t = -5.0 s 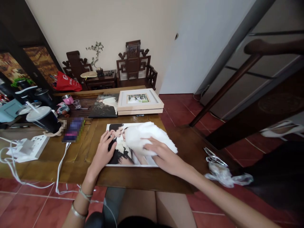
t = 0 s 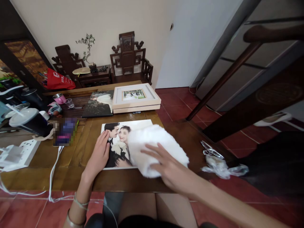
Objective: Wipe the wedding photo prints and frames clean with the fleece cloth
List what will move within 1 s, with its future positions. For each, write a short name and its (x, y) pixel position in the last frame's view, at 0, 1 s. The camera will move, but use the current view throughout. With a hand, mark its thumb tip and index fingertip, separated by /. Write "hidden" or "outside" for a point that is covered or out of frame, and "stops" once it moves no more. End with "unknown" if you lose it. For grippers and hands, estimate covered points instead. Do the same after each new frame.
white fleece cloth: (156, 149) (135, 127)
right hand: (160, 167)/(146, 170) (134, 139)/(124, 136)

